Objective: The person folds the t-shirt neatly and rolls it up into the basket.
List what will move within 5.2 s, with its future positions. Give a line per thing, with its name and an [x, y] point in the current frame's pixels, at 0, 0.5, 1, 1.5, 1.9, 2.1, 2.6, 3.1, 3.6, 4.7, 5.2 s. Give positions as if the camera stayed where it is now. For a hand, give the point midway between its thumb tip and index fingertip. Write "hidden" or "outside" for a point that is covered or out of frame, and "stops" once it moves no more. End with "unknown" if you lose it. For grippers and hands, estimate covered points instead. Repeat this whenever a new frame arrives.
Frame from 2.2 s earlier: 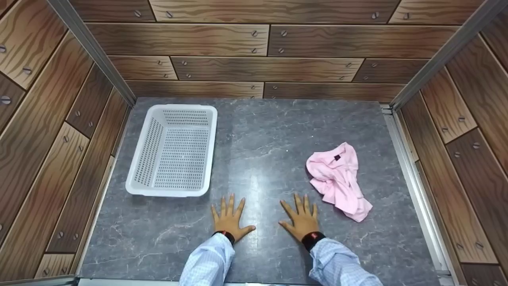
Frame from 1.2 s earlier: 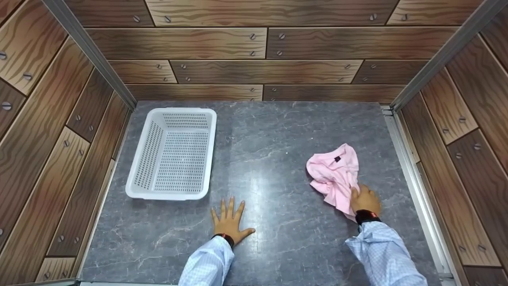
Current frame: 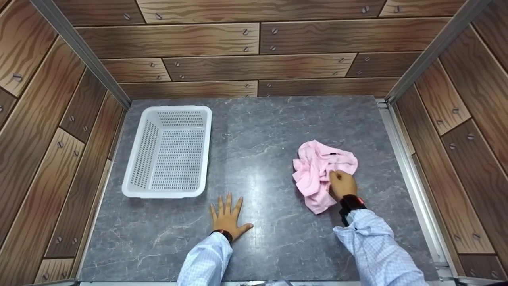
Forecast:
pink t-shirt: [321, 173] [318, 175] [319, 175] [319, 175] [315, 178] [314, 178] [318, 178] [314, 185] [312, 183] [299, 187] [291, 183]
left hand: [256, 213] [266, 213] [300, 203] [305, 194] [302, 184] [302, 184] [306, 191] [299, 181] [295, 185] [278, 176] [286, 202]
right hand: [339, 179] [333, 169] [337, 186] [328, 191] [321, 170] [315, 165] [296, 175] [299, 172] [309, 156] [331, 142] [304, 151]

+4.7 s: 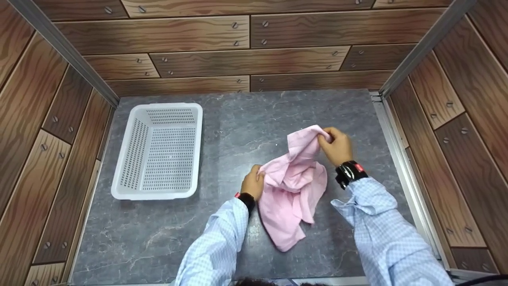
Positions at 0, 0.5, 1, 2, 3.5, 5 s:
left hand: [271, 173] [280, 199] [284, 220] [237, 188] [260, 197] [253, 202]
right hand: [324, 139] [298, 148] [305, 179] [328, 178] [348, 198] [324, 186]

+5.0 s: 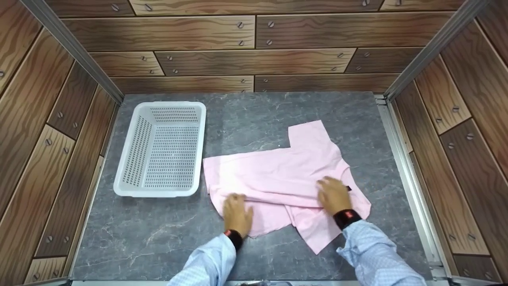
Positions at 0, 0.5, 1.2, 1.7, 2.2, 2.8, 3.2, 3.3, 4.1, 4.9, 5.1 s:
pink t-shirt: [289, 184] [286, 177] [288, 172] [286, 176] [287, 180] [285, 175] [284, 165] stops
left hand: [254, 202] [261, 204] [254, 195] [256, 206] [255, 208] [260, 204] [257, 194] [256, 193] [229, 193] [233, 196] [230, 202]
right hand: [325, 188] [304, 185] [304, 174] [316, 217] [332, 223] [308, 193] [305, 184] [304, 182] [336, 184] [353, 213] [348, 225]

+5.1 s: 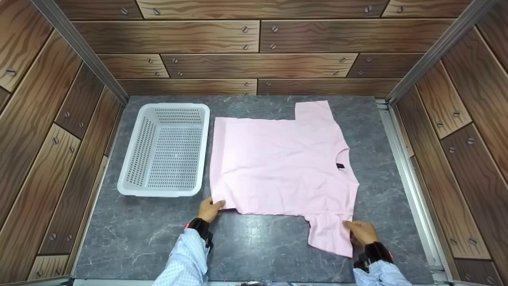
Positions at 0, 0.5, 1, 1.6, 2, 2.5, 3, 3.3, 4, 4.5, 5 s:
pink t-shirt: [286, 168] [286, 169] [286, 163] [283, 154] [283, 154] [283, 156] [285, 164] [285, 164] [284, 175] [286, 185] [285, 185]
left hand: [232, 203] [222, 209] [223, 195] [222, 181] [219, 186] [221, 191] [217, 200] [235, 188] [253, 209] [254, 218] [259, 191]
right hand: [349, 228] [357, 231] [363, 205] [357, 164] [353, 181] [357, 191] [360, 199] [335, 189] [314, 204] [315, 214] [310, 188]

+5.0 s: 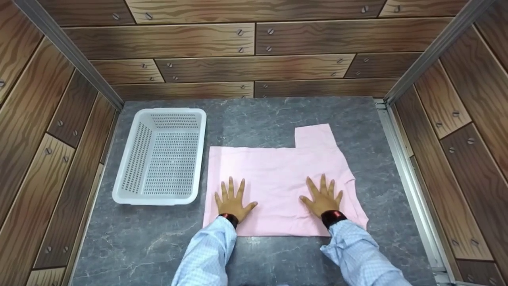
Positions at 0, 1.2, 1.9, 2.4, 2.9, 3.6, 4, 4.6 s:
pink t-shirt: [284, 189] [283, 199] [282, 198] [281, 199] [281, 199] [280, 200] [279, 199] [286, 204]
left hand: [258, 196] [237, 185] [226, 173] [228, 168] [228, 169] [238, 186] [238, 186] [226, 189]
right hand: [309, 191] [334, 170] [345, 158] [336, 155] [336, 154] [334, 168] [337, 163] [351, 169]

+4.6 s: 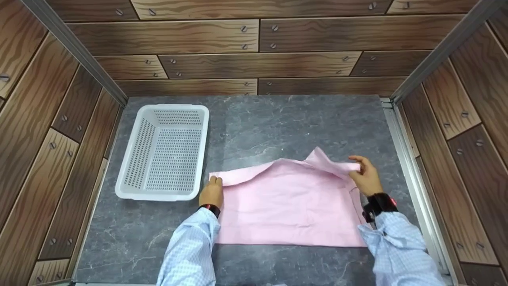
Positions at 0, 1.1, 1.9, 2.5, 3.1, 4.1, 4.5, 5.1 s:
pink t-shirt: [287, 203] [287, 210] [287, 210] [286, 209] [287, 197] [282, 184] [283, 182] [283, 178]
left hand: [228, 186] [241, 194] [246, 197] [252, 208] [258, 201] [247, 199] [253, 207] [254, 198]
right hand: [354, 169] [348, 191] [347, 184] [310, 203] [312, 185] [310, 188] [318, 177] [287, 197]

